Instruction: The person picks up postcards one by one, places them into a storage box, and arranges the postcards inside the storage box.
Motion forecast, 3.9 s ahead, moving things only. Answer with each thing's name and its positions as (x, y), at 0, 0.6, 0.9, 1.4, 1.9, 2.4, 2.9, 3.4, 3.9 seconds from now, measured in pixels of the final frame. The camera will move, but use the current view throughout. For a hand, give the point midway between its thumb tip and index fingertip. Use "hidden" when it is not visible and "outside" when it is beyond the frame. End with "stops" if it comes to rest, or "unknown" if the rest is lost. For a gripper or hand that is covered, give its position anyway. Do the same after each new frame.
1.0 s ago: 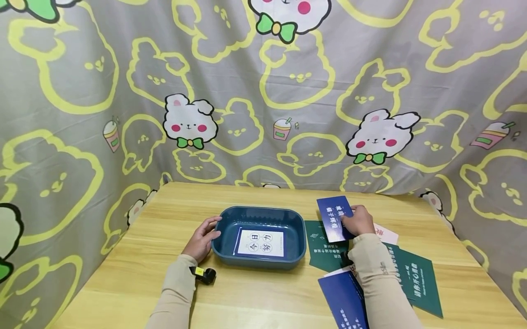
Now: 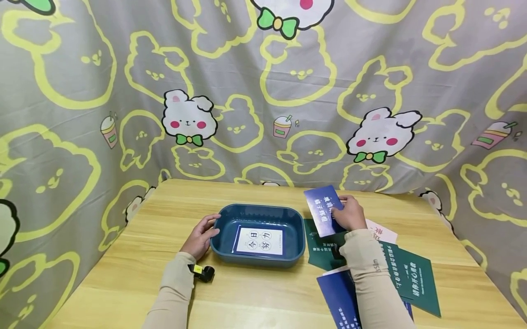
blue postcard with two lines of large white text: (326, 211) (319, 210) (314, 212) (306, 213) (295, 214) (286, 215) (280, 215) (278, 221) (275, 225)
right hand: (338, 204) (331, 202) (324, 203) (315, 203) (305, 203) (296, 204) (288, 202) (282, 207) (279, 211)

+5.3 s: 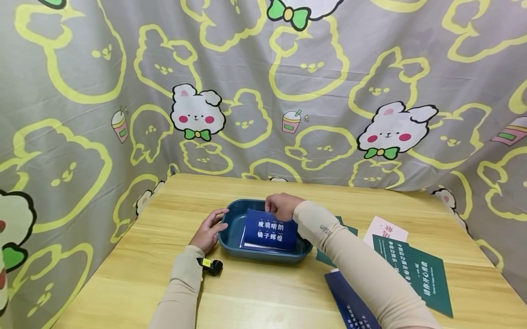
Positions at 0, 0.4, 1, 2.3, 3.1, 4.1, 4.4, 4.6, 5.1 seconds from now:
right hand: (274, 215) (272, 216) (269, 217) (271, 213) (294, 204) (331, 220) (334, 234) (336, 237) (342, 236)

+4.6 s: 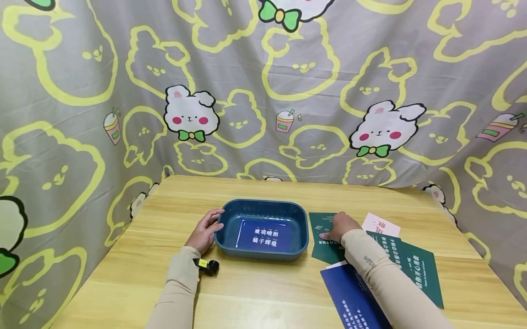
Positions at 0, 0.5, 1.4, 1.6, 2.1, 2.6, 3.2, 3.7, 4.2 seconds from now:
green postcard with small drawing and white text: (331, 230) (336, 229) (333, 229) (335, 229) (333, 228) (334, 226) (333, 223) (332, 220) (331, 218)
right hand: (330, 235) (336, 233) (342, 226) (343, 225) (345, 218) (346, 215) (345, 211) (344, 207) (342, 202)

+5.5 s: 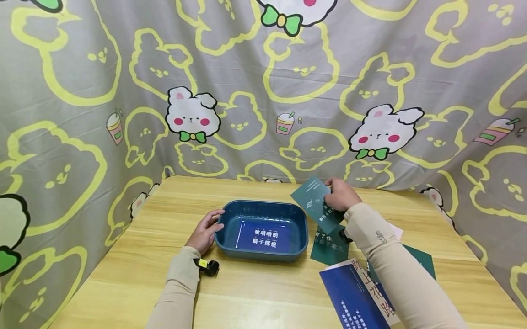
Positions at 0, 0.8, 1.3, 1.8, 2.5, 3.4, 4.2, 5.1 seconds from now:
green postcard with small drawing and white text: (319, 205) (307, 205) (300, 206) (293, 208) (283, 213) (275, 219) (269, 226) (266, 230)
right hand: (328, 192) (315, 190) (307, 191) (298, 194) (287, 199) (278, 206) (271, 211) (265, 217)

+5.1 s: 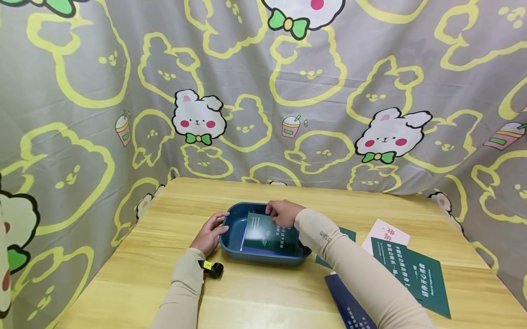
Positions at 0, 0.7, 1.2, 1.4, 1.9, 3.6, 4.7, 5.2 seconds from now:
green postcard with two long lines of white text: (396, 266) (396, 266) (396, 266) (396, 266) (396, 266) (395, 263) (396, 254) (398, 250)
right hand: (270, 219) (269, 215) (269, 213) (270, 212) (284, 208) (400, 243) (399, 253) (401, 251)

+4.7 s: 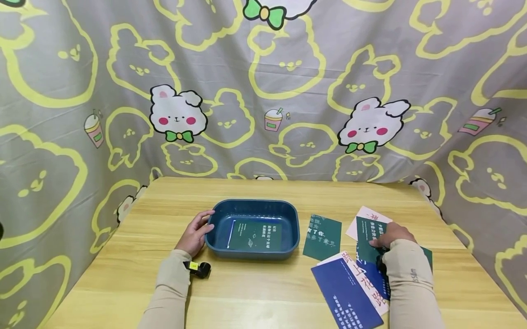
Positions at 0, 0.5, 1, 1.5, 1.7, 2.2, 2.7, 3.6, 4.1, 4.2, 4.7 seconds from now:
green postcard with two long lines of white text: (377, 243) (379, 240) (378, 232) (375, 229) (374, 227) (368, 222) (359, 216) (342, 212) (332, 209) (330, 208) (321, 205)
right hand: (383, 241) (384, 239) (392, 227) (392, 222) (390, 221) (384, 215) (373, 207) (353, 200) (342, 196) (339, 195) (328, 192)

